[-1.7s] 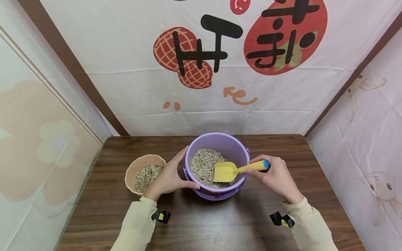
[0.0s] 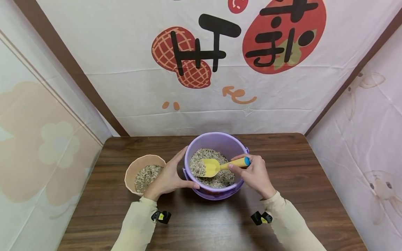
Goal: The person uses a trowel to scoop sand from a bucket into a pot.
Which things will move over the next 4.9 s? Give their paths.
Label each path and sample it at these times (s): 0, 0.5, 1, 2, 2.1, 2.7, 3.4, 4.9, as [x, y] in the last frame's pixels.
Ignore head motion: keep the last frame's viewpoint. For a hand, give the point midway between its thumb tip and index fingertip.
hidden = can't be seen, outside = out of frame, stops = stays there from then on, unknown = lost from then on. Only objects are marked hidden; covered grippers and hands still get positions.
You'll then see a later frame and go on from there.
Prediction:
yellow toy trowel with blue end: [220, 167] [217, 162] [217, 162] [218, 163] [218, 163] [220, 161] [227, 155] [236, 158]
right hand: [221, 164] [219, 161] [219, 161] [220, 162] [220, 162] [227, 160] [237, 156] [245, 160]

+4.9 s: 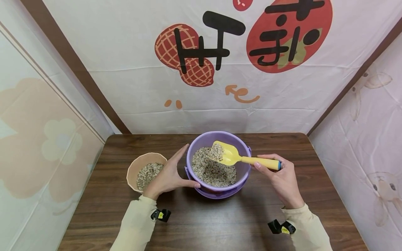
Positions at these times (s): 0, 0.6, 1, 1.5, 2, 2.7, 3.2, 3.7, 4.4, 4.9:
yellow toy trowel with blue end: [239, 158] [238, 158] [237, 159] [238, 159] [235, 158] [201, 158] [178, 157] [171, 157] [175, 155] [178, 156]
left hand: [186, 163] [159, 162] [135, 164] [132, 172] stops
right hand: [248, 160] [247, 160] [247, 161] [247, 161] [244, 160] [209, 158] [183, 157] [172, 155] [174, 154] [177, 158]

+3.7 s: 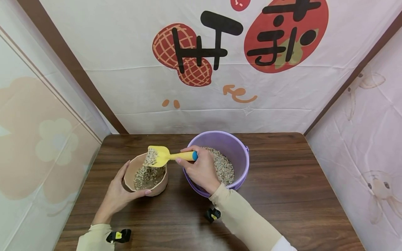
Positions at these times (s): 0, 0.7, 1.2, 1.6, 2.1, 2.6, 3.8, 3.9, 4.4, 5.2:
yellow toy trowel with blue end: [169, 157] [173, 155] [176, 156] [179, 158] [178, 159] [184, 157] [223, 156] [226, 158] [234, 157] [235, 158]
right hand: [170, 155] [172, 154] [175, 157] [176, 160] [177, 163] [187, 159] [231, 159] [233, 160] [242, 161] [242, 162]

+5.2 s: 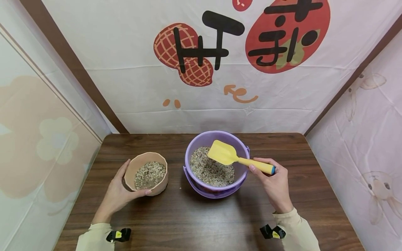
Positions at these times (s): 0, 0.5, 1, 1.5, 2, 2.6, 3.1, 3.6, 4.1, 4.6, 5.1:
yellow toy trowel with blue end: [236, 158] [237, 158] [237, 159] [237, 160] [238, 163] [232, 162] [228, 158] [226, 157] stops
left hand: [131, 173] [145, 164] [180, 164] [187, 163] unknown
right hand: [243, 162] [243, 163] [244, 163] [244, 163] [243, 163] [233, 160] [227, 155] [226, 153] stops

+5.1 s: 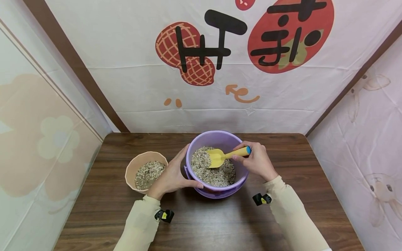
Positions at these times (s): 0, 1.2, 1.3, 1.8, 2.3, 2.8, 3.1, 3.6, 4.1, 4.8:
yellow toy trowel with blue end: [225, 156] [221, 163] [220, 163] [221, 163] [221, 163] [222, 160] [227, 159] [233, 157] [238, 154] [237, 155]
right hand: [225, 154] [222, 160] [222, 160] [223, 161] [223, 161] [228, 159] [234, 158] [243, 158] [248, 157] [247, 157]

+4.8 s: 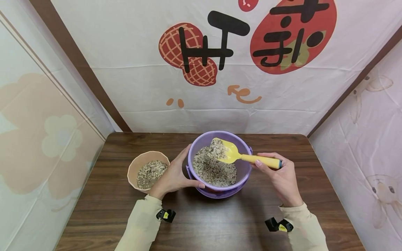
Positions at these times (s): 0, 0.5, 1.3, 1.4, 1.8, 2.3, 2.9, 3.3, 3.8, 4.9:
yellow toy trowel with blue end: [239, 155] [237, 157] [236, 157] [236, 157] [235, 158] [234, 158] [234, 159] [232, 158] [205, 157] [161, 163]
left hand: [190, 163] [188, 163] [159, 157] [154, 157] [137, 161] [135, 169] stops
right hand: [249, 158] [247, 158] [246, 159] [245, 159] [244, 159] [244, 159] [244, 160] [241, 159] [214, 158] [162, 160]

